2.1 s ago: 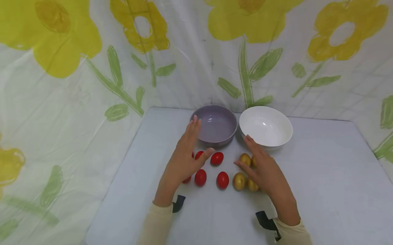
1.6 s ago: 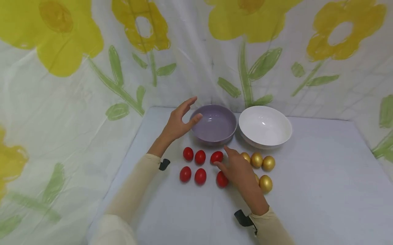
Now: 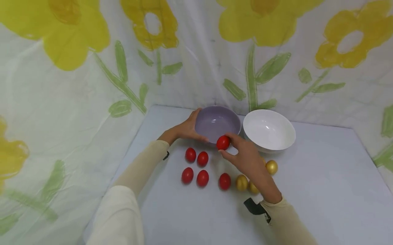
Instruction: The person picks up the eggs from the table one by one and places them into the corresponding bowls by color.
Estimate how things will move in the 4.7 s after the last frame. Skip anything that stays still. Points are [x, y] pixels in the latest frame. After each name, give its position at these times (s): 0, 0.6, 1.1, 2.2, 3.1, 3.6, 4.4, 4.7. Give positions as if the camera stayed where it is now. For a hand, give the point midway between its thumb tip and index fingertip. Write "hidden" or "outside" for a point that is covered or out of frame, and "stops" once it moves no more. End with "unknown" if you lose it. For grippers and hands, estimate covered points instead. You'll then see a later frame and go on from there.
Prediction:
red egg: [223, 143] [217, 124] [206, 122] [207, 123] [209, 124] [214, 131] stops
right hand: [219, 144] [214, 124] [204, 121] [204, 123] [205, 118] [217, 109] [223, 164] [220, 177]

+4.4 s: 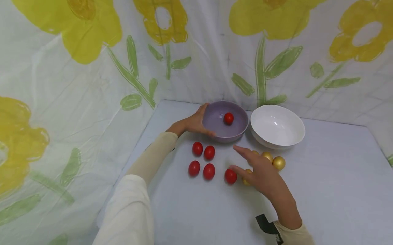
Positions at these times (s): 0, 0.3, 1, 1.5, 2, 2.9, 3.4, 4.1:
red egg: [231, 176] [231, 176] [230, 176] [229, 176] [235, 162] [244, 135] [238, 122] [230, 121]
right hand: [230, 158] [227, 171] [226, 177] [225, 177] [232, 163] [240, 137] [234, 125] [227, 120]

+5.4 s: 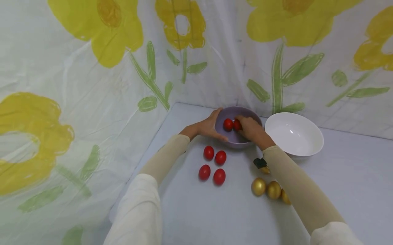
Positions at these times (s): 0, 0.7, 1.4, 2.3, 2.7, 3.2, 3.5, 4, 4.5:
red egg: [219, 177] [219, 177] [219, 177] [219, 177] [220, 176] [221, 177] [223, 175] [250, 140] [259, 117]
right hand: [234, 125] [236, 124] [242, 116] [219, 172] [218, 178] [218, 178] [221, 176] [247, 142] [255, 121]

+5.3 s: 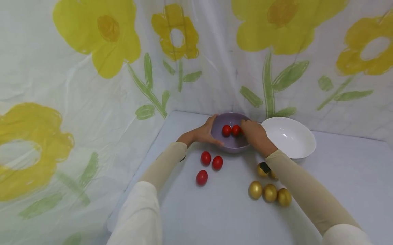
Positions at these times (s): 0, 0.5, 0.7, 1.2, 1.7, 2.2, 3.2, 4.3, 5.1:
red egg: [217, 163] [217, 163] [217, 163] [217, 163] [217, 163] [217, 163] [217, 163] [218, 164] [230, 152]
right hand: [243, 130] [242, 132] [242, 132] [243, 132] [241, 133] [228, 124] [217, 163] [215, 165] [226, 154]

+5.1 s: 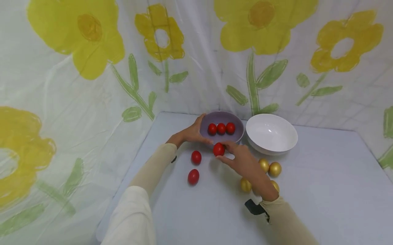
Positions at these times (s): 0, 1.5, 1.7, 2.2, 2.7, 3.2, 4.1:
red egg: [219, 150] [215, 135] stops
right hand: [215, 152] [213, 139] [213, 138] [215, 137] [209, 121] [208, 128] [192, 174]

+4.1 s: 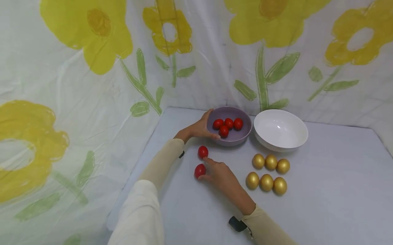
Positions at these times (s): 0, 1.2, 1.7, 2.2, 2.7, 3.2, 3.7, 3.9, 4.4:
red egg: [200, 171] [200, 174] [217, 156] [238, 128] [234, 130] stops
right hand: [199, 169] [198, 175] [215, 157] [236, 129] [232, 132] [230, 134] [231, 133] [231, 134] [226, 124]

